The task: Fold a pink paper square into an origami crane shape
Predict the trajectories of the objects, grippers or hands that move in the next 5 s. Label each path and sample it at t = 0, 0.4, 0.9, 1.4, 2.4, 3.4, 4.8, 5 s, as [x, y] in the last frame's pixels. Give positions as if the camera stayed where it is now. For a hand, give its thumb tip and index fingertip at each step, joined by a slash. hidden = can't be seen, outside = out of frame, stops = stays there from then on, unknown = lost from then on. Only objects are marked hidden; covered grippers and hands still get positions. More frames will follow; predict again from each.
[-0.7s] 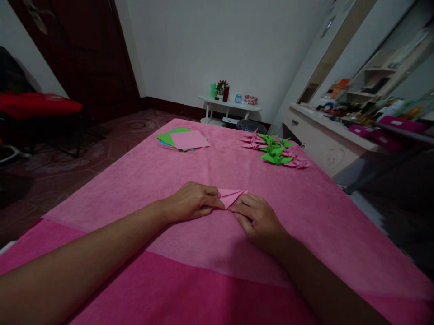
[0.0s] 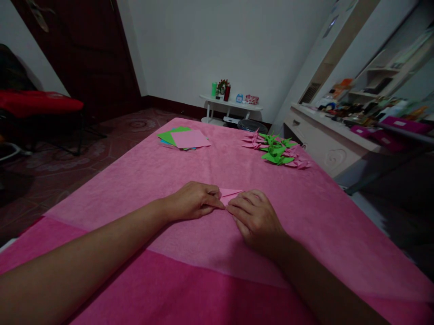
left hand: [213, 208]/[226, 210] [215, 207]/[221, 209] [209, 206]/[217, 208] [197, 204]/[209, 201] [205, 204]/[202, 205] [203, 206]/[205, 207] [212, 207]/[204, 198] [209, 207]/[204, 198]
right hand: [234, 216]/[225, 211] [234, 216]/[225, 211] [233, 216]/[221, 210] [233, 215]/[221, 211] [233, 217]/[219, 211] [230, 216]/[216, 209] [237, 224]/[225, 213] [240, 226]/[227, 213]

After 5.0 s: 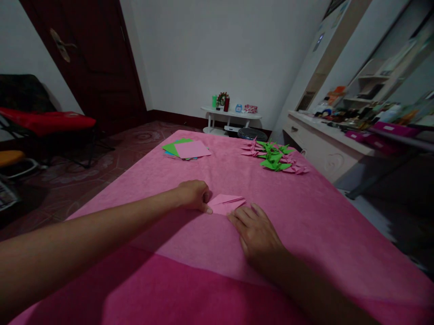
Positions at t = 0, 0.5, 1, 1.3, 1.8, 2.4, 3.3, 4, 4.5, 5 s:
folded pink origami paper: [224, 204] [225, 203] [220, 158] [232, 165] [237, 171] [227, 183] [223, 182] [218, 177] [215, 182] [213, 184]
left hand: [210, 213]/[205, 205] [206, 211]/[205, 208] [224, 179]/[215, 190] [234, 185]/[226, 192] [237, 191]/[229, 206] [222, 172]/[213, 193] [226, 182]/[219, 197] [218, 174]/[207, 188] [207, 164]/[201, 180] [208, 164]/[212, 169]
right hand: [239, 230]/[226, 218] [242, 233]/[226, 218] [239, 187]/[236, 188] [230, 180]/[232, 191] [235, 184]/[235, 199] [230, 188]/[232, 201] [227, 192]/[229, 205] [225, 195]/[226, 206] [224, 197]/[226, 208] [221, 199]/[224, 211]

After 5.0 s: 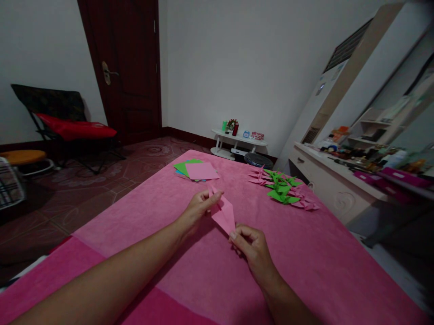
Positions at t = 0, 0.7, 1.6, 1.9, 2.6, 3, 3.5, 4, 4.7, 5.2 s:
folded pink origami paper: [224, 214] [223, 217] [227, 236] [226, 242] [228, 250] stops
left hand: [221, 194]/[223, 197] [226, 201]/[221, 206] [233, 210]/[229, 217] [234, 211]/[236, 220] [243, 221]/[247, 231] [243, 221]/[244, 231] [245, 226]/[242, 233] [246, 229]/[243, 235] stops
right hand: [231, 232]/[233, 246] [229, 232]/[233, 247] [233, 228]/[235, 240] [238, 226]/[239, 238] [243, 222]/[244, 227] [244, 223]/[245, 228] [244, 223]/[245, 226] [246, 223]/[245, 228] stops

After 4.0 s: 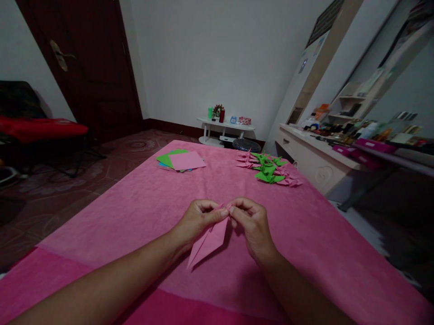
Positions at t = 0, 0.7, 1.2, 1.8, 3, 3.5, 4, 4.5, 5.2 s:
folded pink origami paper: [212, 237] [211, 238] [210, 237] [210, 235] [222, 204] [230, 196] [226, 202] [226, 219] [217, 219]
left hand: [229, 212]/[227, 218] [229, 210]/[228, 219] [228, 210]/[228, 219] [226, 205]/[227, 217] [224, 204]/[220, 207] [224, 206]/[219, 217] [211, 203]/[220, 201] [207, 236]/[225, 222] [206, 250]/[212, 218]
right hand: [229, 206]/[228, 210] [229, 204]/[228, 213] [227, 204]/[227, 211] [232, 204]/[226, 221] [227, 204]/[231, 209] [229, 203]/[233, 204] [240, 204]/[238, 206] [248, 226]/[232, 223] [220, 253]/[222, 219]

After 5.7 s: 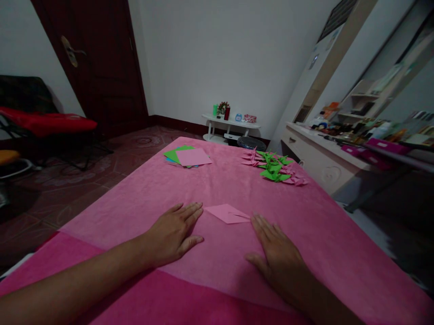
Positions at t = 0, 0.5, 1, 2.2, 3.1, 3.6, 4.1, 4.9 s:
folded pink origami paper: [227, 214] [228, 215] [229, 216] [226, 186] [236, 204] [235, 212] [232, 206] [236, 204]
left hand: [200, 241]/[205, 211] [239, 259]/[239, 207] [217, 240]/[213, 217] unknown
right hand: [250, 254]/[253, 221] [221, 238]/[229, 205] [254, 232]/[252, 221] [234, 193]/[234, 195] [246, 201]/[243, 200] [246, 212]/[240, 204] [243, 208]/[237, 209] [240, 197]/[240, 201]

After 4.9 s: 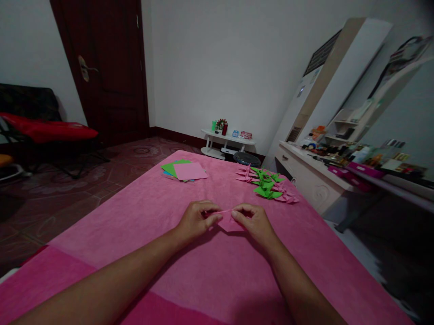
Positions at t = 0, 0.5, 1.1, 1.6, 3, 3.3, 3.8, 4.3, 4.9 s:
folded pink origami paper: [228, 220] [228, 228] [221, 224] [217, 228] [216, 227] [219, 250] [220, 273] [230, 251] [225, 240]
left hand: [221, 215]/[222, 216] [221, 216]/[220, 221] [212, 212]/[206, 226] [213, 228]/[212, 228] [215, 224]/[220, 218] [220, 235]/[223, 230] [213, 273]/[223, 265] [218, 254]/[216, 256] [217, 250]/[219, 252]
right hand: [232, 213]/[231, 217] [227, 215]/[229, 223] [231, 215]/[232, 216] [220, 235]/[216, 231] [219, 223]/[215, 213] [223, 227]/[218, 222] [224, 288]/[217, 250] [231, 234]/[226, 232] [229, 250]/[224, 243]

